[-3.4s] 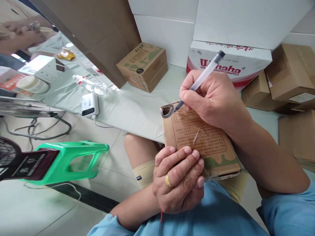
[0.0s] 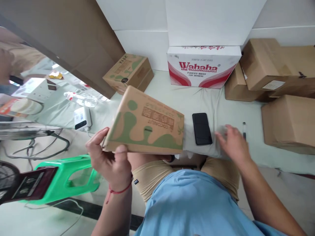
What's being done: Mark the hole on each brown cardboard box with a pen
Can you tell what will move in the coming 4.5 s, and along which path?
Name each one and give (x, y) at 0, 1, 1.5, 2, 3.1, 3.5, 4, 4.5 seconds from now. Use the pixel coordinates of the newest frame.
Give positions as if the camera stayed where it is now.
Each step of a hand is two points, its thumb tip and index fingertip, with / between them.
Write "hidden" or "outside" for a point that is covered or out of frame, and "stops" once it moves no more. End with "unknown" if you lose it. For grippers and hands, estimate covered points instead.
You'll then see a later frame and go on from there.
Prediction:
black smartphone: (202, 128) (243, 122) (190, 87) (212, 94) (227, 132) stops
large brown box with green print: (147, 123) (194, 84) hidden hidden (171, 101) (134, 125) (113, 116) (110, 107)
left hand: (132, 144)/(113, 130) (211, 116)/(206, 103) unknown
right hand: (218, 132)/(227, 127) (228, 133)/(241, 125) (183, 120)/(212, 81) (194, 126)/(232, 91) (204, 122)/(208, 104) (164, 138)/(159, 124) (185, 140)/(181, 138) (252, 122)/(256, 114)

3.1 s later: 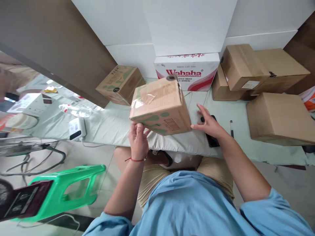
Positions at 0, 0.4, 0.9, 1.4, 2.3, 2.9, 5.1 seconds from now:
large brown box with green print: (160, 106) (125, 131) (105, 124) (101, 116) stops
narrow brown box with white label: (241, 68) (241, 68) (241, 68) (241, 68) (249, 58) (185, 126) (205, 157)
left hand: (141, 124)/(141, 121) (113, 124)/(96, 120) (125, 130)/(126, 120) (150, 118)/(146, 111) (167, 135)/(166, 129) (167, 135)/(166, 130) (174, 155)/(175, 139)
right hand: (192, 123)/(195, 106) (151, 141)/(149, 129) (173, 141)/(171, 139) (232, 119)/(237, 112) (256, 104)/(293, 73) (208, 133)/(202, 132) unknown

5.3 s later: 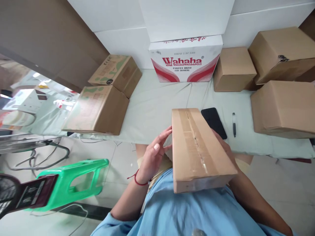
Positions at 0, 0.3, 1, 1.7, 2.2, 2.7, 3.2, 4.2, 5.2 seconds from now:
clear pen with black tip: (234, 125) (234, 125) (234, 125) (234, 122) (242, 137) (213, 137) (211, 139) (216, 139) (215, 141)
narrow brown box with white label: (199, 149) (192, 140) (196, 127) (180, 130) (175, 129) (174, 119) stops
left hand: (157, 144)/(171, 132) (172, 145)/(173, 125) (190, 138)/(179, 125) (178, 156)/(175, 137) (162, 135)/(172, 133) (164, 127)/(173, 124) stops
right hand: (205, 146)/(205, 129) (206, 144)/(204, 129) (221, 138)/(215, 127) (237, 131)/(238, 131) (234, 138)/(238, 136) (191, 138)/(192, 137) (190, 137)/(192, 137) (196, 137)/(197, 138) (195, 139)/(196, 140)

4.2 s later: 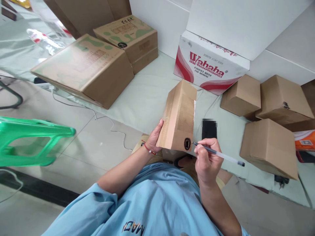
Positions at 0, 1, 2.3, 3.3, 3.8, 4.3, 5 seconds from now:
clear pen with black tip: (219, 153) (217, 155) (240, 147) (233, 143) stops
black smartphone: (210, 130) (210, 130) (210, 130) (209, 133) (203, 139) (194, 140) (213, 135)
narrow brown box with white label: (178, 117) (178, 117) (169, 117) (178, 99) (179, 97) (178, 95) (187, 104)
left hand: (163, 121)/(174, 121) (163, 120)/(174, 122) (154, 121)/(163, 117) (166, 106)/(176, 107) (167, 107)/(176, 106) (169, 105)/(177, 107) (195, 136)/(194, 122)
right hand: (198, 145)/(198, 145) (197, 146)/(196, 147) (223, 143)/(222, 149) (203, 140)/(216, 136) (192, 151)/(210, 137) (180, 150)/(203, 136) (197, 143)/(219, 135)

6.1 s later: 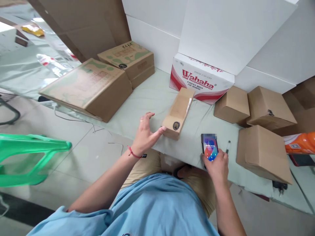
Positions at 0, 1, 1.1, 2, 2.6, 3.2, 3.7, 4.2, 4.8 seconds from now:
narrow brown box with white label: (178, 113) (149, 85) stops
plain brown taped box: (262, 153) (262, 153) (262, 153) (212, 141) (178, 133) (187, 134) (185, 139) (178, 139) (189, 138)
left hand: (166, 128)/(156, 115) (139, 82)/(135, 85) unknown

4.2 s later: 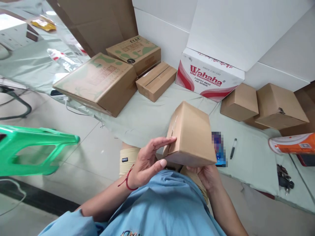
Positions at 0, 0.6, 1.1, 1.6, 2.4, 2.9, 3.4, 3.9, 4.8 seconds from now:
plain brown taped box: (190, 134) (198, 134) (188, 130) (162, 126) (158, 120) (172, 139) (178, 144) (165, 147) (175, 134)
left hand: (166, 162)/(170, 141) (172, 163)/(181, 145) (144, 140)/(164, 130) (131, 121)/(138, 120) (139, 124)/(146, 127) unknown

